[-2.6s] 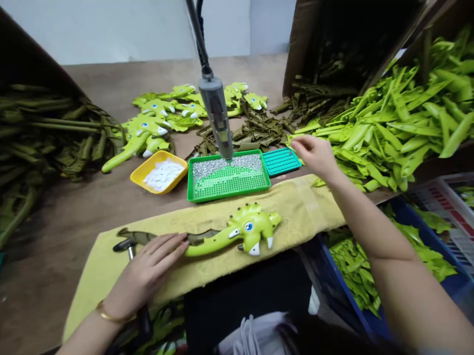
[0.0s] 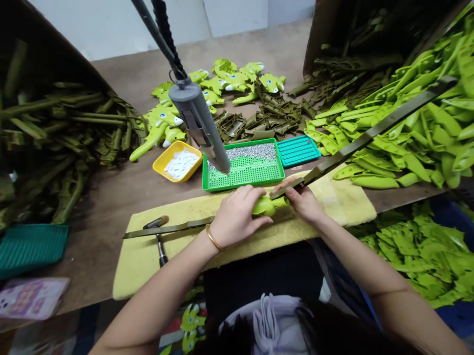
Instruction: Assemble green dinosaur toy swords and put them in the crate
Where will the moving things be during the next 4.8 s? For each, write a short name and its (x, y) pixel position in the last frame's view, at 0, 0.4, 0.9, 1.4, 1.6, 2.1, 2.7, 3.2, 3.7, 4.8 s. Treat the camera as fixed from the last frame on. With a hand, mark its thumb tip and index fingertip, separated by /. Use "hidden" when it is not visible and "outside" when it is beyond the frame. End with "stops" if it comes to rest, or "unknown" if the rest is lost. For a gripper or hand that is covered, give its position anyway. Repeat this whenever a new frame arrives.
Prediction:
green dinosaur toy body with olive blade: (226, 215) (225, 208) (221, 208) (226, 206) (228, 210) (225, 213) (227, 220) (243, 217) (248, 214) (240, 221)
long olive lattice blade: (367, 138) (372, 138) (345, 140) (312, 129) (312, 131) (326, 144) (360, 148) (316, 155) (328, 147) (330, 156)
small olive handle cover: hidden hidden hidden (296, 179) (280, 184) (285, 187) (283, 207) (289, 187) (295, 190) (296, 192)
lime green tail shell half: hidden hidden hidden hidden hidden hidden (384, 191) (370, 180) (334, 179) (330, 179)
left hand: (272, 220)/(264, 195) (268, 213)/(263, 189) (265, 208)/(267, 190) (263, 196)/(264, 180) (265, 196)/(264, 180) (264, 211)/(267, 190) (276, 223)/(268, 204) (293, 192)/(280, 195) (304, 193)/(296, 193) (295, 203)/(298, 175)
right hand: (284, 191)/(280, 191) (273, 205)/(278, 194) (287, 126)/(277, 121) (297, 181)/(305, 171) (271, 190)/(284, 176) (272, 199)/(280, 185) (289, 197)/(285, 194) (366, 186)/(369, 176) (337, 171)/(319, 171) (305, 191)/(305, 181)

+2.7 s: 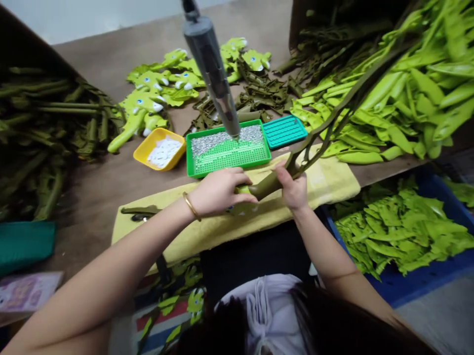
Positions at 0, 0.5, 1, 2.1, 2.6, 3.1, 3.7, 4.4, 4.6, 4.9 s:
green dinosaur toy body with olive blade: (211, 202) (227, 198) (231, 194) (224, 201) (225, 204) (228, 207) (208, 212) (208, 204) (211, 203) (210, 207)
long olive lattice blade: (337, 116) (298, 131) (309, 122) (311, 130) (309, 131) (307, 153) (289, 157) (292, 150) (297, 148) (299, 156)
small olive handle cover: (267, 185) (272, 166) (279, 168) (280, 171) (279, 174) (280, 182) (256, 194) (256, 192) stops
lime green tail shell half: (359, 158) (354, 156) (314, 153) (307, 151) (311, 151) (315, 161) hidden hidden hidden hidden
lime green tail shell half: hidden hidden (357, 155) (357, 155) (357, 155) (351, 152) (282, 181) (285, 169) (289, 169) (287, 179)
left hand: (261, 201)/(253, 185) (276, 170)/(265, 175) (287, 170)/(281, 172) (279, 181)/(281, 153) (280, 184)/(278, 161) (295, 184)/(286, 180) (277, 174)/(275, 182) (278, 188)/(271, 182) (278, 191)/(271, 183) (280, 198)/(270, 189)
right hand: (269, 172)/(268, 172) (351, 162)/(354, 152) (320, 146)/(303, 149) (287, 168)/(289, 159) (291, 169)/(289, 160) (357, 156)/(350, 152) (282, 188)/(275, 177) (285, 173)/(282, 176) (280, 177)/(280, 181) (297, 164)/(300, 175)

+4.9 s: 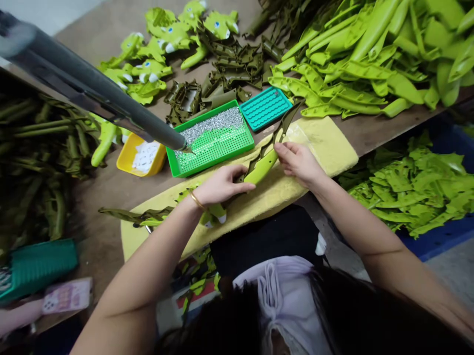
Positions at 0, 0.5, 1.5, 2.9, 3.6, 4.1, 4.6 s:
green dinosaur toy body with olive blade: (189, 207) (204, 190) (171, 208) (160, 205) (160, 202) (163, 201) (166, 202)
long olive lattice blade: (278, 135) (285, 104) (253, 150) (237, 148) (236, 150) (232, 151) (229, 159)
small olive handle cover: (238, 180) (249, 163) (232, 181) (218, 181) stops
lime green tail shell half: (262, 166) (276, 135) (246, 172) (227, 168) (230, 165) (228, 163) (225, 170)
gray electric screwdriver: (85, 91) (85, 91) (153, 89) (283, 90) (288, 61) (271, 48) (271, 129)
left hand: (263, 185)/(256, 177) (270, 155)/(257, 161) (235, 193)/(236, 181) (221, 186)/(220, 179) (224, 184)/(221, 178) (220, 185)/(221, 177) (220, 184)/(222, 178)
right hand: (274, 145)/(284, 156) (279, 132)/(278, 151) (100, 115)/(113, 87) (226, 105)/(210, 88) (211, 92)/(220, 80) (213, 81)/(220, 63) (192, 162)/(192, 138)

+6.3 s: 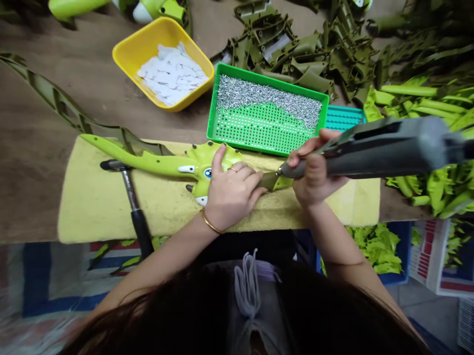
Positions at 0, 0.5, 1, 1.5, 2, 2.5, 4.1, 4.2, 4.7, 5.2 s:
green dinosaur toy body with olive blade: (187, 169) (186, 169) (187, 167) (184, 168) (204, 168) (209, 171) (214, 169) stops
long olive lattice blade: (285, 177) (282, 178) (281, 177) (299, 172) (306, 173) hidden hidden (290, 182) (292, 176) hidden
small olive handle cover: (268, 180) (268, 180) (267, 180) (258, 184) (274, 183) (269, 189) hidden (276, 183) (276, 180) hidden
lime green tail shell half: (286, 182) (288, 182) (285, 182) (294, 181) (306, 182) hidden hidden hidden hidden hidden
gray electric screwdriver: (374, 153) (393, 137) (397, 156) (403, 82) (446, 119) (399, 235) hidden (377, 112) (365, 74) (335, 192)
left hand: (266, 186)/(266, 178) (265, 186)/(266, 176) (264, 186)/(266, 177) (198, 186)/(183, 175) (226, 192)/(211, 185) (231, 194)/(217, 187) (234, 190)/(223, 186) (234, 190)/(223, 185) (235, 191)/(223, 186) (242, 208)/(225, 187)
right hand: (307, 152)/(317, 132) (327, 152)/(331, 121) (305, 175)/(323, 145) (367, 70)/(363, 69) (442, 110)/(445, 66) (296, 225)/(320, 182) unknown

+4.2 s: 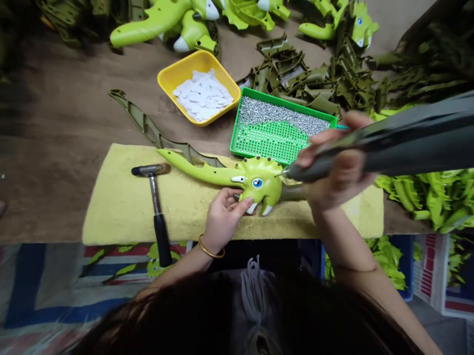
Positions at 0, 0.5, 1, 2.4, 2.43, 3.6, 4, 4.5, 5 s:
green dinosaur toy body with olive blade: (238, 178) (238, 178) (239, 177) (242, 183) (242, 183) (248, 178) (249, 183) (254, 190) (248, 191)
long olive lattice blade: (305, 191) (308, 186) hidden (336, 186) (336, 185) (345, 195) (339, 194) (335, 198) (329, 197)
small olive handle cover: (293, 192) (294, 189) hidden (295, 199) (296, 199) (300, 204) (295, 205) (313, 208) (306, 208)
lime green tail shell half: hidden hidden hidden (344, 191) (345, 191) hidden (344, 201) (337, 205) (332, 206)
gray electric screwdriver: (396, 143) (376, 106) (372, 200) (375, 89) (406, 82) (419, 73) (346, 84) hidden (295, 170)
left hand: (255, 197)/(241, 192) (257, 198)/(241, 193) (261, 214)/(244, 194) (264, 216)/(246, 200) (265, 216)/(247, 201) (264, 212)/(254, 194) (232, 186)/(205, 180) (230, 181)/(218, 176) (228, 181)/(218, 177)
right hand: (347, 145)/(353, 115) (346, 99)/(345, 98) (380, 192)/(379, 150) (336, 91)/(337, 80) (346, 93)/(346, 76) (362, 86)/(358, 66) (306, 89)/(305, 87) (263, 174)/(275, 117) (242, 189)/(252, 143)

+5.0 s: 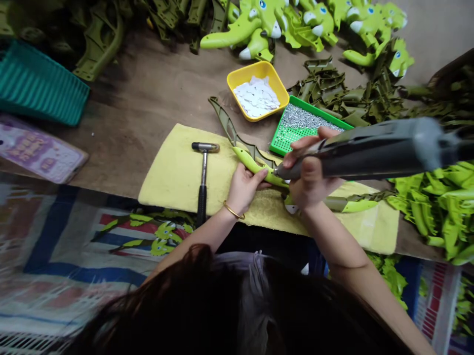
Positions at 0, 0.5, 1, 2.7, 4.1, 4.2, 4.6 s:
green dinosaur toy body with olive blade: (284, 182) (292, 183) (292, 182) (290, 181) (274, 184) stops
long olive lattice blade: (357, 198) (366, 196) (371, 197) hidden (352, 200) (351, 200) (348, 201)
lime green tail shell half: (359, 206) (370, 202) (374, 203) (362, 208) (354, 208) (353, 208) (349, 208)
gray electric screwdriver: (367, 153) (388, 103) (425, 121) (396, 186) (303, 89) (302, 90) (301, 93)
left hand: (271, 170)/(256, 168) (273, 171)/(257, 168) (273, 171)/(257, 168) (274, 170)/(258, 168) (249, 163)/(241, 158) (249, 163)/(241, 158) (243, 155)/(238, 159)
right hand: (315, 164)/(332, 134) (351, 100)/(356, 98) (399, 116)/(407, 93) (316, 186)/(331, 157) (255, 112)/(262, 91) (256, 109)/(260, 90) (256, 116)/(264, 88)

